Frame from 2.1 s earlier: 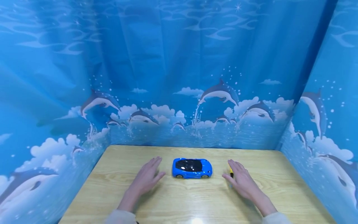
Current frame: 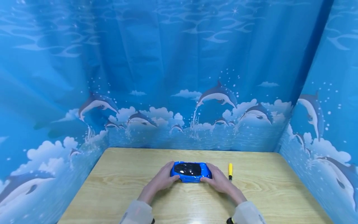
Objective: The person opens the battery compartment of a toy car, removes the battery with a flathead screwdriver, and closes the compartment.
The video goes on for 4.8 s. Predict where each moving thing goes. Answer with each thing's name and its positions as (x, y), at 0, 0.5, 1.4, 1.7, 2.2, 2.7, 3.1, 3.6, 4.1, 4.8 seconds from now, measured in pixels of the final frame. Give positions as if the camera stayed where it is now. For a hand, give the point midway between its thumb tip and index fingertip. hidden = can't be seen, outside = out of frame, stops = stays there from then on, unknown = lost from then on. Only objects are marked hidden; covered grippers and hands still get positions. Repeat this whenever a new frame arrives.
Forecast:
blue toy car: (190, 172) (191, 175) (191, 184) (191, 187) (192, 191) (192, 195) (192, 200) (192, 202) (193, 202) (193, 198)
left hand: (176, 168) (176, 171) (176, 181) (176, 184) (176, 188) (176, 193) (176, 199) (175, 202) (175, 202) (176, 196)
right hand: (203, 171) (204, 174) (205, 184) (205, 187) (206, 192) (206, 195) (205, 199) (206, 203) (207, 203) (208, 198)

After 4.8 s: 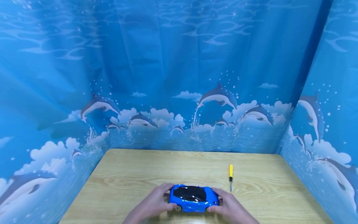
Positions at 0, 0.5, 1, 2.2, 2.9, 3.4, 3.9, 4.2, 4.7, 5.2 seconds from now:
blue toy car: (194, 198) (194, 193) (194, 190) (195, 180) (195, 183) stops
left hand: (176, 196) (176, 189) (175, 184) (176, 175) stops
right hand: (209, 199) (210, 194) (211, 189) (213, 178) (216, 180) (214, 180) (214, 180) (215, 180) (212, 175) (212, 178)

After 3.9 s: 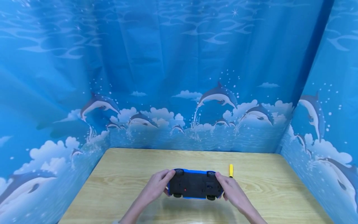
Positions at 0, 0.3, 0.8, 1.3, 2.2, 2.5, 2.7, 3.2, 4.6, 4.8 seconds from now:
left hand: (175, 176) (175, 175) (174, 175) (175, 174) (174, 172) (177, 177) (177, 183) stops

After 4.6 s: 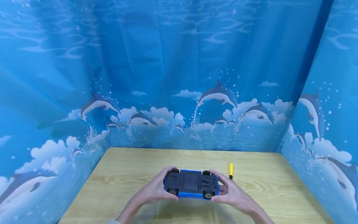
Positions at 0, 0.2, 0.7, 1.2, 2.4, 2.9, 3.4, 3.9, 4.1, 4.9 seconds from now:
right hand: (211, 183) (211, 179) (206, 178) (200, 184) (198, 189) (196, 186) (196, 183) (195, 183) (194, 182) (192, 179)

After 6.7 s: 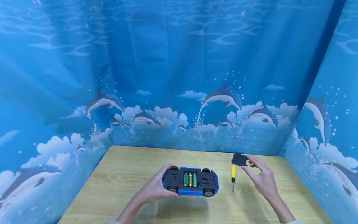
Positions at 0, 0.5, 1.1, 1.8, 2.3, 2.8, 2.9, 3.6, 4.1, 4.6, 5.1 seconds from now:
black battery cover: (239, 160) (248, 165) (249, 174) (249, 176) (249, 176) (249, 175) (250, 175) hidden hidden (251, 176) (251, 176)
right hand: (245, 162) (252, 167) (253, 174) (254, 178) (253, 178) (253, 178) (253, 176) (242, 169) (237, 169) (233, 172) (233, 173)

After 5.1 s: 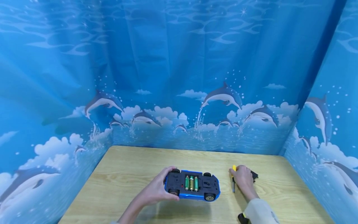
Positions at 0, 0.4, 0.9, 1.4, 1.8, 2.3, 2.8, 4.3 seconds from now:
yellow-handled screwdriver: (234, 176) (236, 174) (238, 173) (240, 168) (243, 165) (243, 164) (243, 162) (214, 160)
right hand: (233, 173) (235, 174) (237, 167) (240, 160) (243, 157) (245, 156) (245, 153) (213, 151)

